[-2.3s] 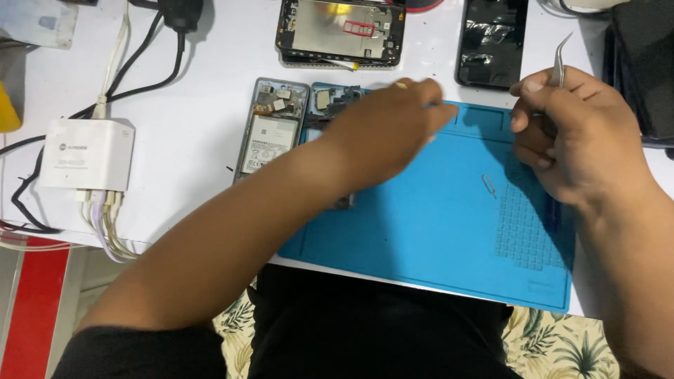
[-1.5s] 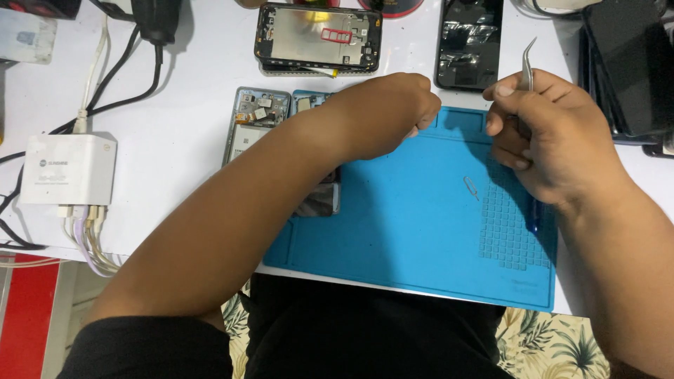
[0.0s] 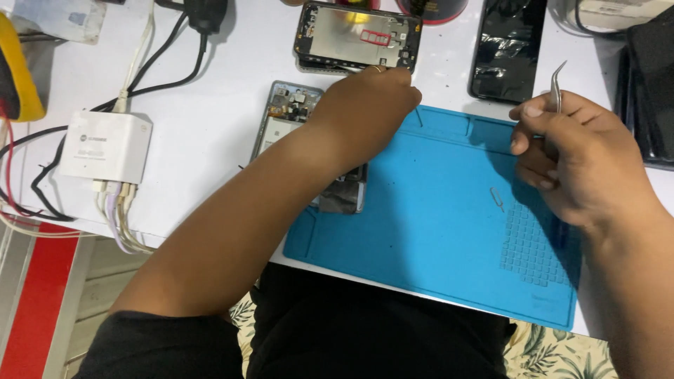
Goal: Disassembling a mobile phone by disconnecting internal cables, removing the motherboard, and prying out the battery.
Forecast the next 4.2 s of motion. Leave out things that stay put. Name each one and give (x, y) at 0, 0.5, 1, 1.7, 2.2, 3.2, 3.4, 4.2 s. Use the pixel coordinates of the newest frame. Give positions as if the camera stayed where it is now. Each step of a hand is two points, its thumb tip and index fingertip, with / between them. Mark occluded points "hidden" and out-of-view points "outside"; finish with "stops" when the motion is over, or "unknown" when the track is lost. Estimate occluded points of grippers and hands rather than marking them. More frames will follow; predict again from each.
curved metal tweezers: (556, 97) (552, 97) (549, 99) (539, 103) (536, 107) (545, 102) stops
light blue phone cover with circuit parts: (345, 168) (345, 168) (345, 168) (345, 168) (345, 168) (341, 148) (344, 146) (349, 143)
left hand: (361, 111)/(386, 125) (368, 115)/(388, 120) (370, 110)/(401, 108) (330, 138)/(336, 129) (279, 139)/(281, 134) (372, 178)/(321, 136) (368, 175)/(319, 132) (379, 163)/(325, 111)
right hand: (525, 110)/(525, 119) (522, 110)/(519, 117) (519, 110)/(516, 120) (511, 116)/(502, 123) (510, 118)/(499, 127) (515, 116)/(508, 124) stops

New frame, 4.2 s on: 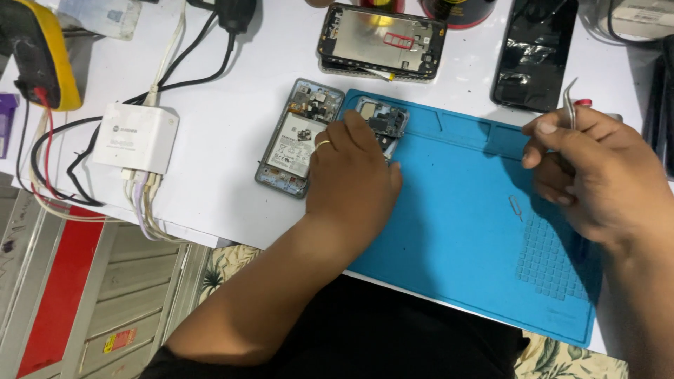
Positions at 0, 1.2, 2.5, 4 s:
light blue phone cover with circuit parts: (371, 145) (303, 126) (296, 129) (296, 129)
black phone frame with silver plate and red SIM tray: (381, 40) (381, 40) (381, 40) (391, 53)
dark phone back cover in clear case: (375, 74) (375, 74) (375, 74) (403, 81)
left hand: (398, 167)/(348, 113) (331, 134)/(270, 96) (335, 122)/(280, 67) (355, 93)/(364, 35)
right hand: (541, 123)/(528, 134) (535, 127)/(523, 135) (539, 126)/(535, 145) (539, 128)/(534, 156)

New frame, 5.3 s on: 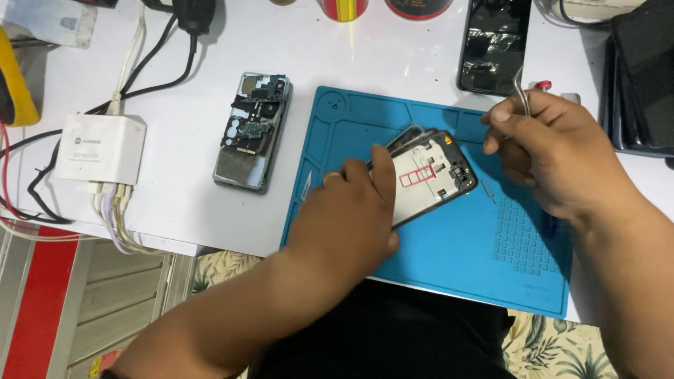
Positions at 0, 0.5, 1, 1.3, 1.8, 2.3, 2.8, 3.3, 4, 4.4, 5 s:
curved metal tweezers: (523, 102) (479, 141) (482, 134) (495, 120) (541, 120) (546, 109) (541, 106) (523, 115) (514, 123) (519, 118) (519, 116)
black phone frame with silver plate and red SIM tray: (405, 183) (398, 185) (400, 181) (414, 176) (477, 195) (431, 216) stops
phone display assembly with flex cable: (405, 137) (388, 139) (387, 137) (387, 143) (395, 177) (403, 170) (482, 172) (470, 182) (470, 186) (471, 176) (466, 177)
silver battery with yellow edge: hidden hidden hidden hidden (425, 194) (424, 195) (408, 184) (394, 190) (423, 128) (402, 143) (392, 150)
dark phone back cover in clear case: (413, 135) (396, 130) (396, 128) (396, 125) (398, 140) (399, 155) (401, 171) (395, 170) (381, 196) stops
left hand: (388, 229)/(377, 150) (404, 230)/(361, 158) (413, 222)/(365, 159) (440, 250)/(366, 151) (415, 228)/(370, 158) (418, 219)/(372, 148) (430, 198)/(397, 143) (402, 220)/(372, 168) (417, 117)/(420, 114) (405, 126)/(404, 121) (415, 162)/(394, 140)
right hand: (497, 115)/(494, 124) (450, 156)/(451, 159) (452, 151)/(445, 155) (464, 141)/(458, 144) (522, 141)/(512, 141) (512, 117)/(512, 128) (514, 127)/(505, 120) (501, 134)/(482, 133) (496, 135)/(497, 130) (500, 126)/(502, 124) (500, 126)/(502, 125)

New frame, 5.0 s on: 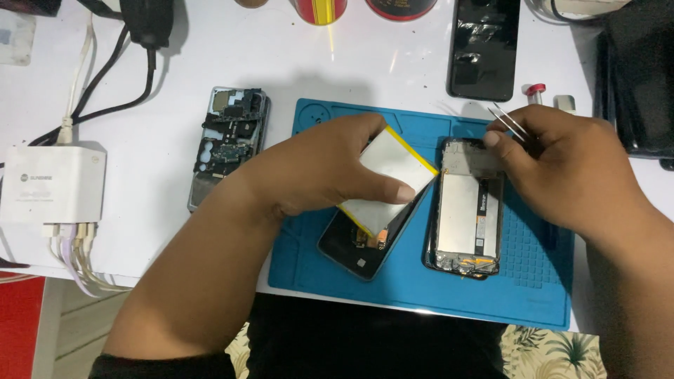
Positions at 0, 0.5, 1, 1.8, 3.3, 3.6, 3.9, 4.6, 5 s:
curved metal tweezers: (516, 127) (537, 129) (532, 141) (538, 151) (476, 147) (475, 151) (476, 153) (478, 158) (476, 162)
silver battery with yellow edge: (386, 180) (458, 162) (469, 161) (465, 156) (428, 139) (430, 142) stops
left hand: (414, 196)/(387, 165) (436, 171)/(457, 155) (405, 142)/(420, 90) (457, 166)/(461, 153) (426, 133)/(432, 132) (428, 135)/(426, 142) (429, 139)/(432, 141) (428, 140)/(429, 142) (431, 139)/(440, 127)
right hand: (496, 139)/(498, 137) (518, 146)/(484, 166) (489, 176)/(478, 167) (491, 170)/(488, 172) (483, 154)/(486, 147) (482, 158)/(487, 151) (481, 162)/(483, 154) (471, 167)/(479, 154) (465, 169)/(476, 158)

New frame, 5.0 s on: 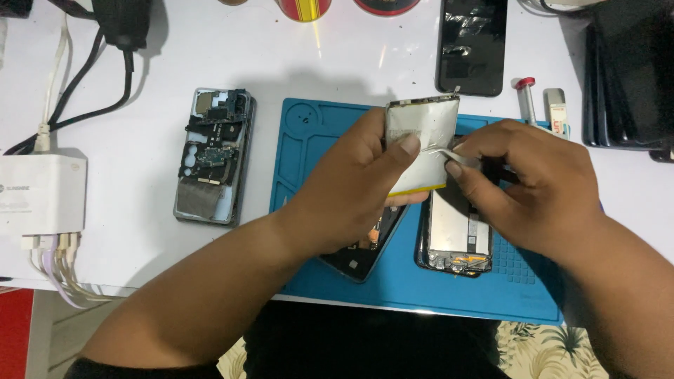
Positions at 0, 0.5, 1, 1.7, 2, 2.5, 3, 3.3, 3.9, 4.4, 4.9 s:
curved metal tweezers: (465, 160) (458, 146) (455, 147) (451, 146) (449, 148) (453, 149) (451, 152) (451, 150) (455, 147) stops
left hand: (417, 138)/(428, 125) (408, 139)/(418, 127) (412, 141)/(419, 137) (412, 143)/(414, 145) (414, 146)/(416, 147) (417, 146)/(430, 132) (416, 142)/(430, 129) (416, 141)/(431, 125) (417, 138)/(429, 120) stops
right hand: (454, 168)/(466, 156) (469, 154)/(470, 153) (462, 156)/(461, 152) (464, 158)/(456, 146) (469, 157)/(454, 146) (478, 160)/(460, 150) (474, 159)/(454, 153) (472, 156)/(457, 148) (475, 152)/(466, 148) stops

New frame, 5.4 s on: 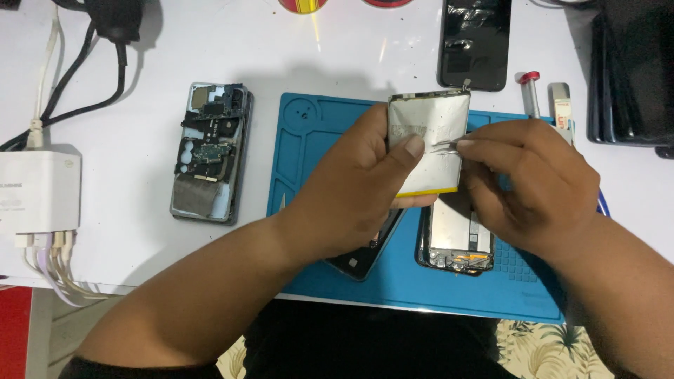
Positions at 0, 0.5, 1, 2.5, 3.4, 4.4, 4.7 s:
curved metal tweezers: (456, 146) (458, 153) (466, 162) (535, 151) (505, 156) (506, 177) (522, 168)
silver battery with yellow edge: (427, 143) (432, 149) (435, 160) (447, 157) (440, 173) (439, 173) (443, 183)
left hand: (420, 141)/(435, 117) (425, 145)/(442, 125) (428, 154)/(444, 146) (435, 156)/(453, 134) (439, 156)/(433, 178) (442, 155)/(422, 172) (452, 168)/(435, 181)
right hand: (469, 150)/(467, 147) (469, 162)/(467, 151) (478, 177)/(466, 155) (477, 144)/(486, 156) (455, 160)/(456, 168) (448, 187)/(438, 168) (470, 159)/(479, 178)

